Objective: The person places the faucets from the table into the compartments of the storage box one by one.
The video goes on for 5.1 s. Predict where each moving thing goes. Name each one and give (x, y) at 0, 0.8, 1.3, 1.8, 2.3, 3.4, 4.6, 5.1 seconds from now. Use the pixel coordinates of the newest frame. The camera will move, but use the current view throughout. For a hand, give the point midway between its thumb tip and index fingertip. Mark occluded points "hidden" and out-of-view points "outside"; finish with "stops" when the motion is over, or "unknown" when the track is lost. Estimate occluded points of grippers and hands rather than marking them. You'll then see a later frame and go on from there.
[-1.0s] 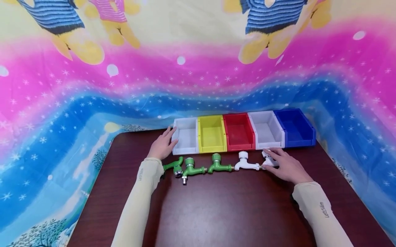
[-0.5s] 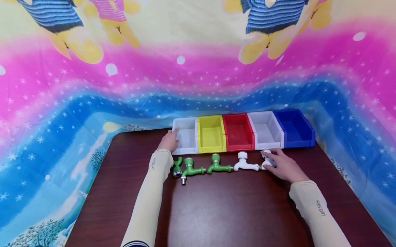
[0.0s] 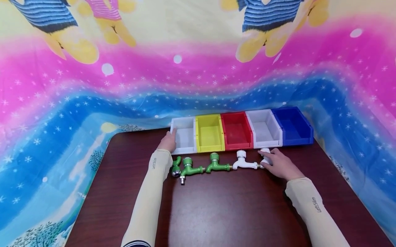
white plastic faucet: (265, 158) (267, 158) (267, 149) (263, 142) (262, 136) (267, 131) (291, 114) (293, 117)
right hand: (263, 159) (264, 163) (262, 153) (258, 146) (258, 142) (262, 134) (289, 115) (294, 111)

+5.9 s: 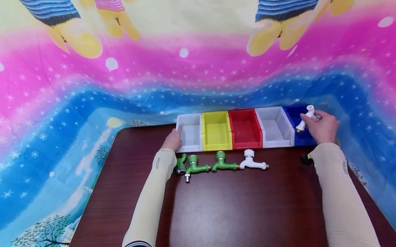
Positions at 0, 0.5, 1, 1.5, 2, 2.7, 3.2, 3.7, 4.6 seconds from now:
white plastic faucet: (307, 118) (308, 119) (306, 121) (303, 123) (302, 124) stops
right hand: (311, 112) (313, 112) (311, 117) (308, 119) (305, 123) stops

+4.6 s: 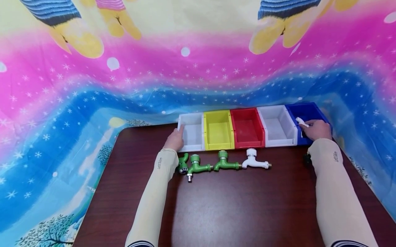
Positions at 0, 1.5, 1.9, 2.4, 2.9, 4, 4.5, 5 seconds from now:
right hand: (307, 123) (305, 125) (305, 125) (306, 125) (311, 118) (254, 167) stops

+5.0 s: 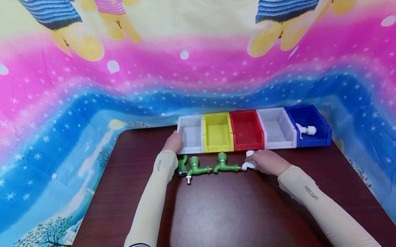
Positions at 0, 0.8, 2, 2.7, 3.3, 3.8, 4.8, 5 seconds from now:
white plastic faucet: (251, 163) (248, 144) (258, 128) (259, 129) (263, 127) (272, 123) (274, 128) (274, 129)
right hand: (252, 169) (248, 148) (258, 126) (262, 124) (269, 120) (278, 116) (281, 120) (279, 122)

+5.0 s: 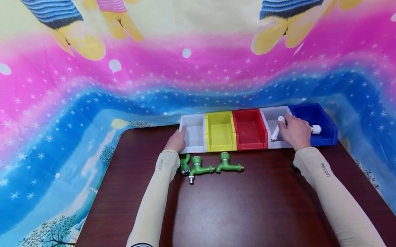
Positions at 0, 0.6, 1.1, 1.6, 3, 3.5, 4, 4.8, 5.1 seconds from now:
right hand: (284, 121) (282, 123) (281, 123) (281, 123) (277, 130) stops

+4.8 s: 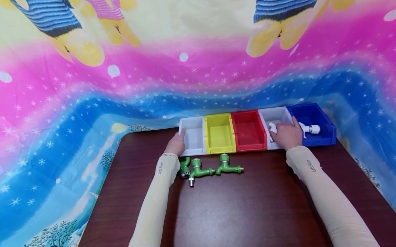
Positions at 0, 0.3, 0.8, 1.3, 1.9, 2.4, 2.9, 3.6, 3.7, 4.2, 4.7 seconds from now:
right hand: (276, 131) (276, 132) (277, 133) (276, 134) (276, 133) (276, 122) (232, 145) (232, 166) (233, 166) (233, 169) (231, 161)

